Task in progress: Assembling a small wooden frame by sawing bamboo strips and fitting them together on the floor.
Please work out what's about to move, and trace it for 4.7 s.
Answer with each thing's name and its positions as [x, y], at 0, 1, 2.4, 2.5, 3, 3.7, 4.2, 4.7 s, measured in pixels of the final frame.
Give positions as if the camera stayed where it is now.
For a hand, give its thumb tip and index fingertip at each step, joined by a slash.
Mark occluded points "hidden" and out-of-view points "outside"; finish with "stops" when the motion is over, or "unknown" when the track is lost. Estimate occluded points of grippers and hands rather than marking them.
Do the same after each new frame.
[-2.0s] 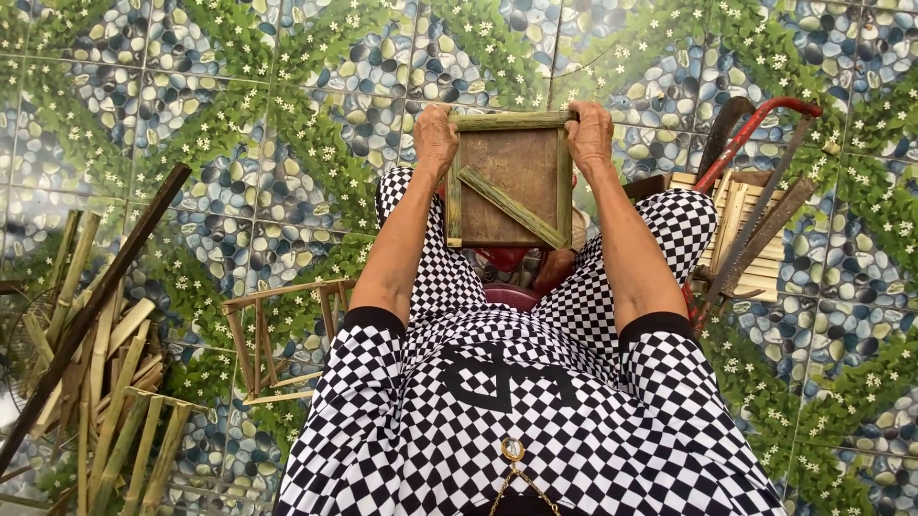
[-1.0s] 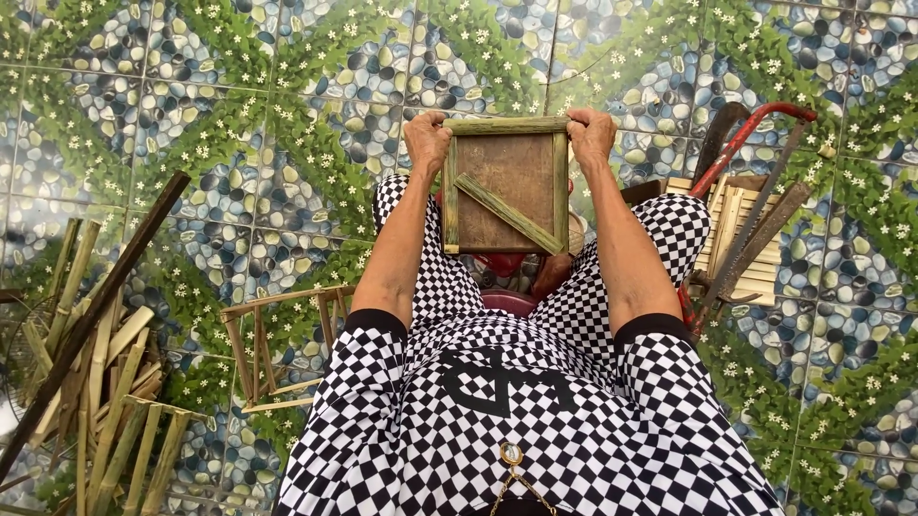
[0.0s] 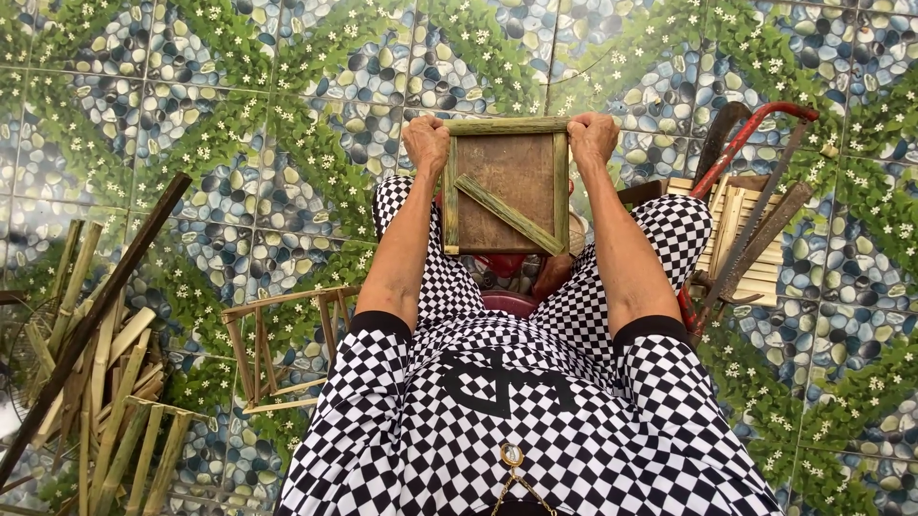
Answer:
green bamboo strip: [508, 126] [505, 127] [499, 115] [499, 115] [499, 115] [490, 114] [483, 141] [486, 165]
green bamboo strip: [508, 214] [508, 214] [508, 214] [501, 205] [501, 191] [450, 181] [456, 174] [470, 169]
left hand: [443, 129]/[444, 123] [441, 130]/[442, 124] [434, 142]/[436, 135] [436, 147]/[438, 139] [434, 153]/[436, 146] [443, 170]/[443, 166] [453, 160]/[455, 153] [472, 158]/[473, 149]
right hand: [573, 125]/[572, 120] [572, 127]/[569, 122] [528, 172]/[528, 168] [510, 204]/[516, 190] [511, 212]/[511, 197] [514, 112]/[509, 103] [492, 161]/[497, 160] [491, 183]/[495, 183]

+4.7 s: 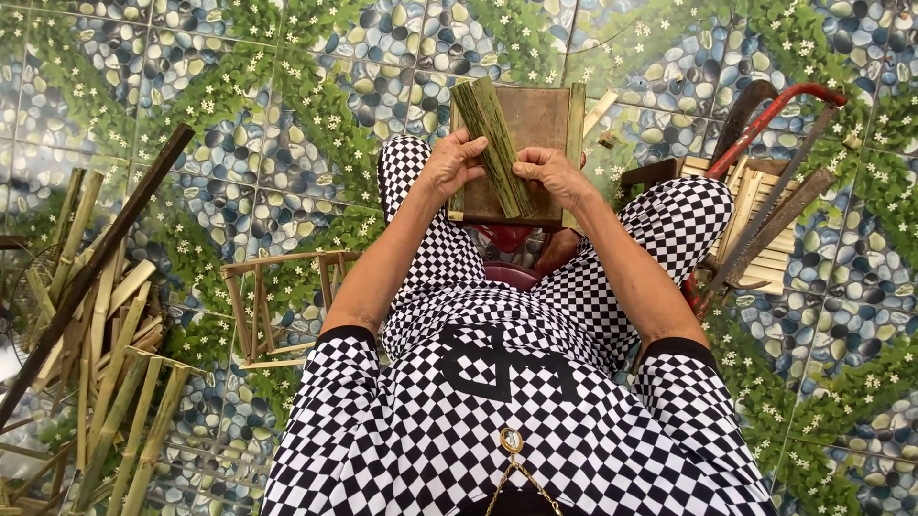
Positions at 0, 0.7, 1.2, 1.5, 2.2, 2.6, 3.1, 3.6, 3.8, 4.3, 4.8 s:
green bamboo strip: [503, 146] [508, 142] [512, 140] [512, 141] [511, 144] [512, 147] [518, 169] [519, 182] stops
green bamboo strip: [485, 149] [491, 146] [495, 146] [494, 144] [494, 147] [488, 148] [485, 142] [483, 108] [508, 103] [525, 91] [521, 92]
left hand: [489, 138]/[490, 128] [497, 136]/[497, 126] [504, 140]/[499, 128] [504, 138]/[498, 128] [501, 139]/[496, 129] [492, 133]/[489, 129] [480, 129]/[489, 123] [471, 100]/[473, 86] [464, 91]/[460, 80] [448, 96]/[457, 79] [443, 101]/[453, 81]
right hand: [508, 166]/[511, 165] [510, 164]/[516, 167] [515, 163]/[521, 165] [514, 162]/[518, 163] [512, 162]/[514, 164] [517, 156]/[516, 158] [522, 185]/[526, 192] [534, 146]/[532, 147] [568, 113]/[564, 107] [593, 88]/[600, 84] [599, 108]/[586, 86]

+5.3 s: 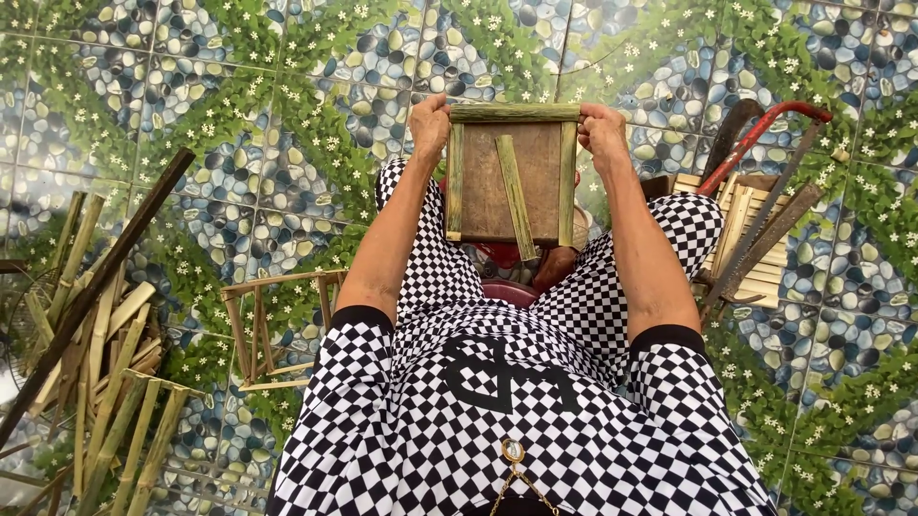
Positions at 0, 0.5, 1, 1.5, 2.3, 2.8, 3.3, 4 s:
green bamboo strip: [515, 196] [515, 196] [515, 196] [515, 196] [509, 180] [510, 181] [508, 178] [508, 164]
left hand: [440, 114]/[444, 95] [443, 114]/[446, 97] [442, 115]/[448, 99] [440, 114]/[449, 101] [445, 151]/[450, 139] [465, 170]/[445, 150] [463, 170]/[445, 158] [465, 173]/[447, 160]
right hand: [587, 123]/[574, 105] [585, 130]/[567, 109] [583, 131]/[564, 113] [580, 132]/[563, 115] [507, 204]/[528, 191] [509, 202]/[528, 191] [516, 194]/[531, 178] [529, 173]/[533, 156]

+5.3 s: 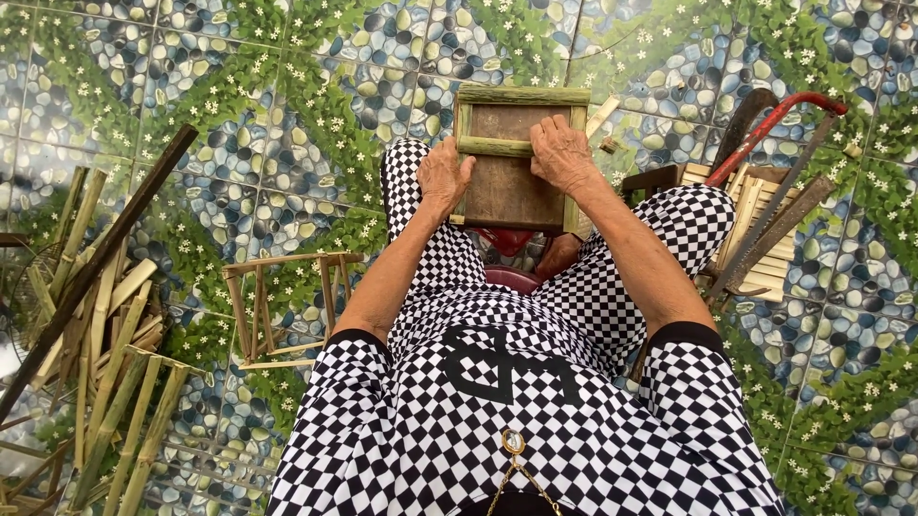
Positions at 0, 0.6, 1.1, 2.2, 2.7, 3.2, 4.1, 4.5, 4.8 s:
left hand: [472, 160]/[455, 151] [471, 158]/[455, 149] [466, 153]/[451, 145] [455, 143]/[454, 147] stops
right hand: [539, 158]/[545, 142] [538, 155]/[542, 138] [584, 148]/[589, 139] [587, 153]/[589, 147] stops

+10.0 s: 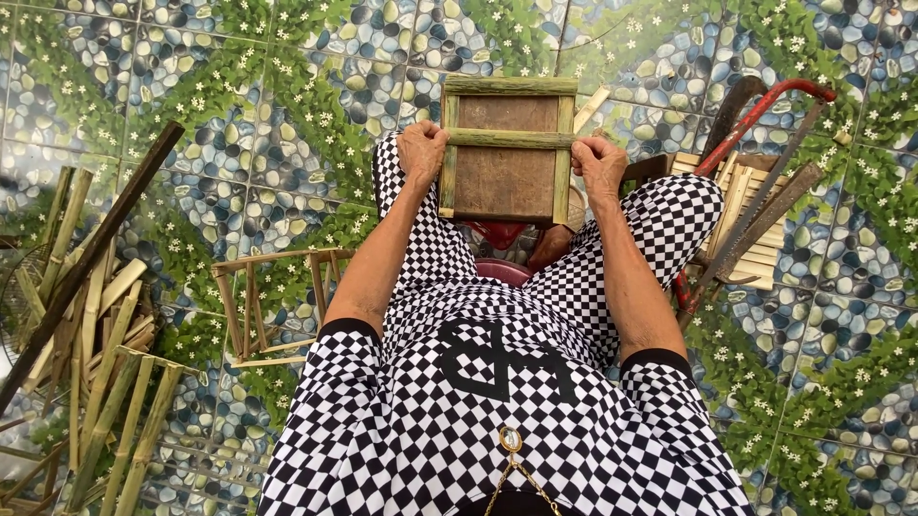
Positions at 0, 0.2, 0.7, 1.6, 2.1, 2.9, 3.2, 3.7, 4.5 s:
left hand: [446, 133]/[442, 137] [446, 134]/[444, 137] [447, 136]/[443, 139] [446, 136]/[444, 139] [445, 136]/[443, 139] [443, 130]/[444, 133] [446, 132]/[443, 135] [440, 128]/[439, 127] [450, 94]/[458, 90]
right hand: [577, 141]/[578, 139] [559, 147]/[573, 141] [552, 159]/[575, 145] [553, 158]/[573, 144] [555, 158]/[575, 143] [539, 154]/[547, 125] [545, 156]/[563, 125] [556, 141]/[577, 117] [581, 98]/[579, 79]

